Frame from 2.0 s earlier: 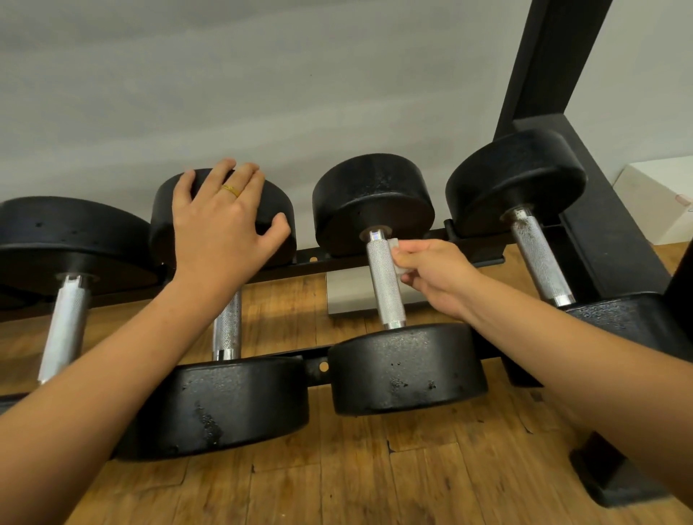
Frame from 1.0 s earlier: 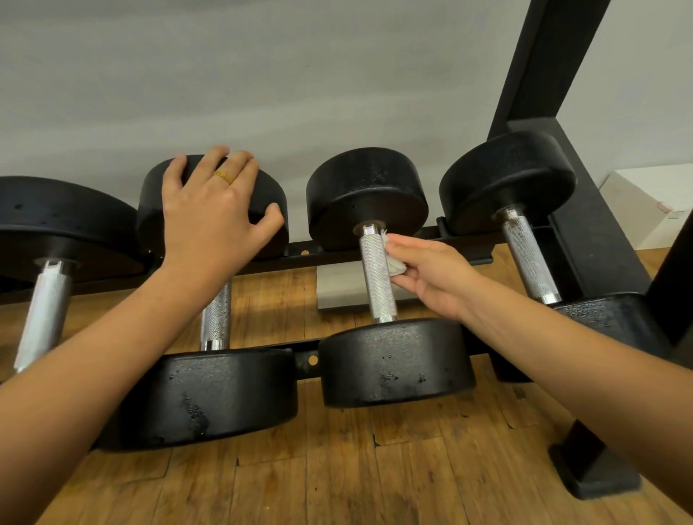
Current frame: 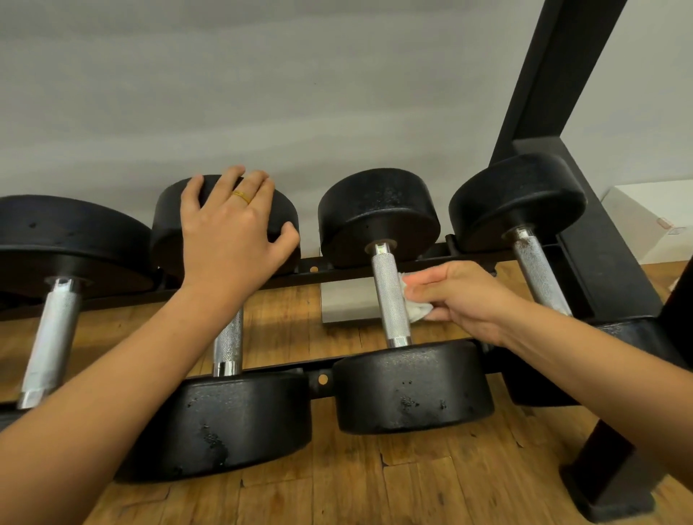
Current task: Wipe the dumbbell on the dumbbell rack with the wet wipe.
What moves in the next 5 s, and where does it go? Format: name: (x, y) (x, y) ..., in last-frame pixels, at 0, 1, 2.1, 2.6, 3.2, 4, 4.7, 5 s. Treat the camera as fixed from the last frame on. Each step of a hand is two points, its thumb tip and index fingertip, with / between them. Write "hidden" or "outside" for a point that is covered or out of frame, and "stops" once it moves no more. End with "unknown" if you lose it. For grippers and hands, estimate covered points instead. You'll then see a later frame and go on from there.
white wet wipe: (415, 306) (418, 330) (412, 294) (403, 264) (403, 272) (415, 314) (414, 331) (419, 317)
right hand: (406, 294)/(398, 284) (415, 329)/(408, 318) (404, 281)/(397, 272) (400, 244)/(399, 240) (398, 258)/(394, 251) (401, 295)/(396, 285) (403, 323)/(401, 314) (411, 314)/(407, 297)

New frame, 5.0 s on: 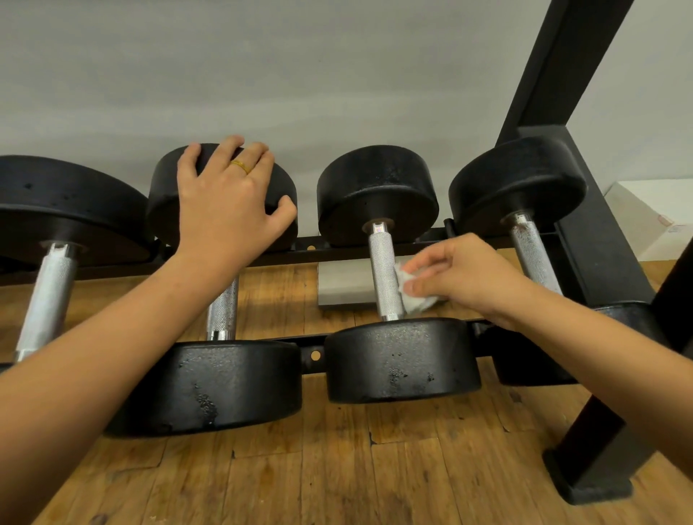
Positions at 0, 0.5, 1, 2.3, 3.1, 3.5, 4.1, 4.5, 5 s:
white wet wipe: (413, 297) (400, 260) (390, 242) (399, 253) (393, 250) (391, 268) (389, 296) (373, 240) (374, 248)
right hand: (404, 293)/(401, 277) (393, 243)/(388, 236) (386, 236)/(381, 228) (392, 248)/(387, 238) (392, 248)/(386, 237) (388, 264)/(380, 252) (390, 298)/(377, 290) (380, 253)/(368, 242) (379, 245)/(366, 232)

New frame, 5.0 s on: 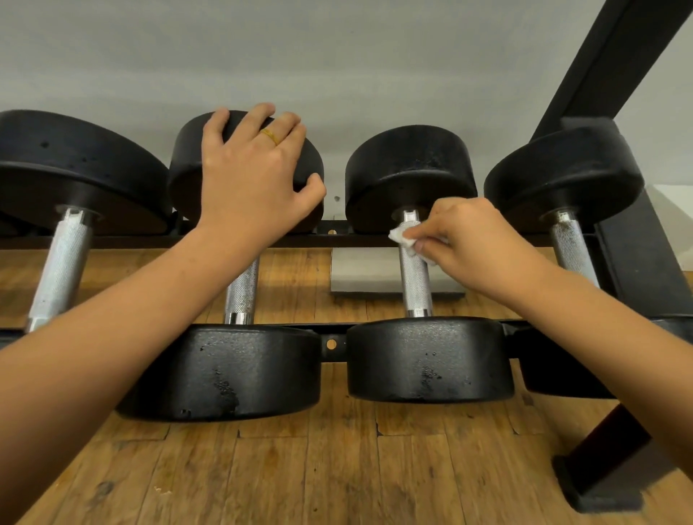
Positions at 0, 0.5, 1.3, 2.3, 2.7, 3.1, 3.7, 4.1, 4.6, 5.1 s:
white wet wipe: (405, 237) (401, 246) (396, 238) (402, 295) (403, 283) (392, 243) (398, 249) (394, 262) (391, 303) (399, 292)
left hand: (311, 162)/(291, 124) (310, 162)/(288, 122) (310, 162)/(288, 125) (309, 162)/(288, 128) (309, 161)/(288, 127) (308, 160)/(285, 129) (307, 162)/(285, 130) (308, 162)/(285, 137) (310, 162)/(287, 133) (309, 167)/(288, 131)
right hand: (412, 235)/(397, 219) (408, 248)/(396, 236) (428, 256)/(402, 239) (448, 298)/(400, 299) (436, 280)/(397, 286) (438, 238)/(389, 233) (450, 247)/(388, 248) (447, 264)/(392, 271) (429, 304)/(393, 312) (434, 279)/(383, 283)

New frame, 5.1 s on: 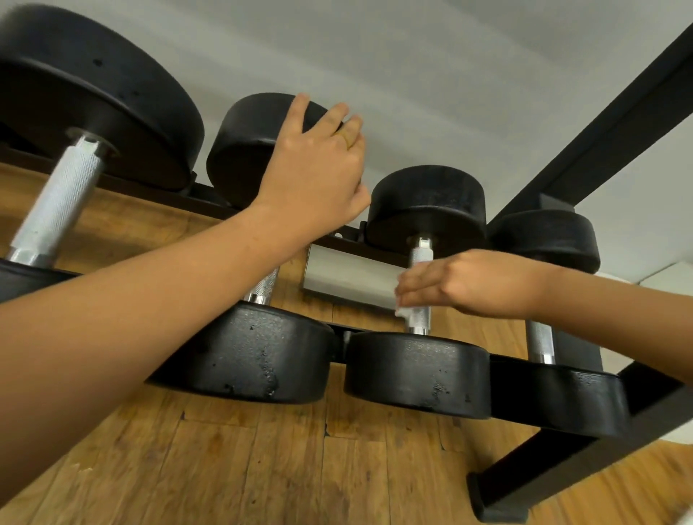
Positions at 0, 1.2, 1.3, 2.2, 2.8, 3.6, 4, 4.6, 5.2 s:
white wet wipe: (406, 308) (498, 366) (493, 364) (500, 387) (504, 401) (472, 365) (481, 359) (455, 381) (444, 378)
left hand: (360, 175)/(347, 134) (365, 377)/(356, 335) (364, 372)/(351, 336) (326, 402)/(322, 341) stops
right hand: (438, 304)/(394, 298) (510, 354)/(494, 340) (500, 359)/(485, 346) (501, 380)/(492, 372) (498, 390)/(496, 388) (495, 378)/(477, 355) (496, 369)/(480, 346) (481, 396)/(466, 374) (478, 403)/(456, 374)

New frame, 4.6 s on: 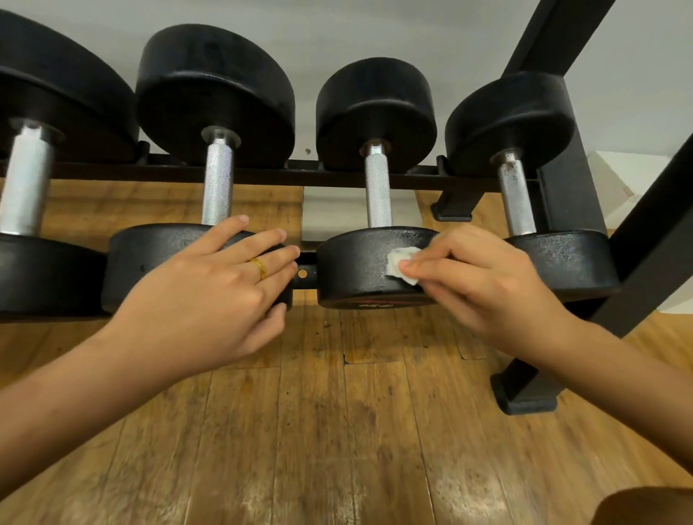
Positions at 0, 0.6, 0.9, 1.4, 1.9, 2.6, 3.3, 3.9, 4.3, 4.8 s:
white wet wipe: (402, 264) (395, 266) (354, 265) (360, 250) (338, 260) (332, 235) (337, 254) (283, 250) (274, 229) (268, 257)
left hand: (281, 301)/(278, 260) (280, 301)/(275, 261) (279, 300)/(274, 261) (269, 310)/(262, 245) (252, 313)/(238, 246) (89, 271)/(83, 231) (97, 267)/(82, 225) (72, 270)/(94, 241) (52, 288)/(86, 256) (43, 310)/(92, 257)
right hand: (428, 271)/(413, 256) (435, 283)/(401, 257) (388, 316)/(355, 266) (391, 334)/(360, 256) (364, 336)/(337, 268) (335, 323)/(322, 263) (347, 327)/(319, 284) (306, 249)/(287, 236) (278, 234)/(278, 214) (280, 245)/(278, 243)

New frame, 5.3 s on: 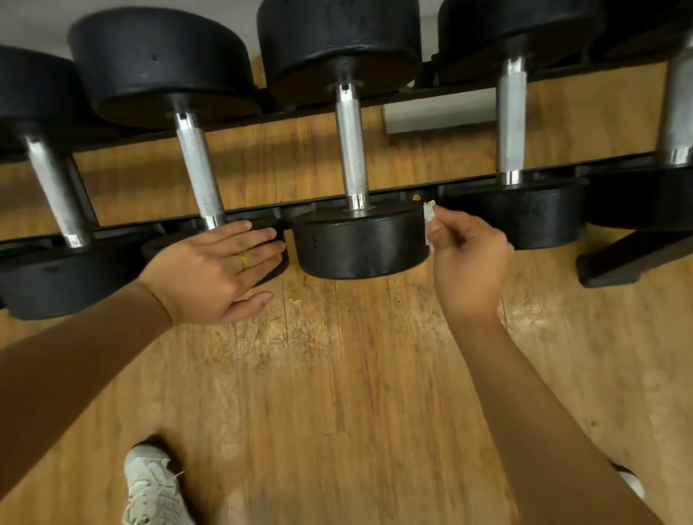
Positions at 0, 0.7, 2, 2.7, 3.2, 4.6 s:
white wet wipe: (430, 220) (425, 234) (385, 234) (356, 238) (318, 233) (324, 238)
left hand: (272, 284)/(276, 244) (272, 285)/(275, 244) (269, 276)/(276, 246) (258, 264)/(265, 234) (251, 261)/(244, 214) (244, 260)/(228, 218)
right hand: (434, 225)/(433, 206) (434, 235)/(431, 219) (387, 242)/(387, 222) (370, 247)/(361, 230) (333, 244)/(321, 231) (346, 305)/(327, 235)

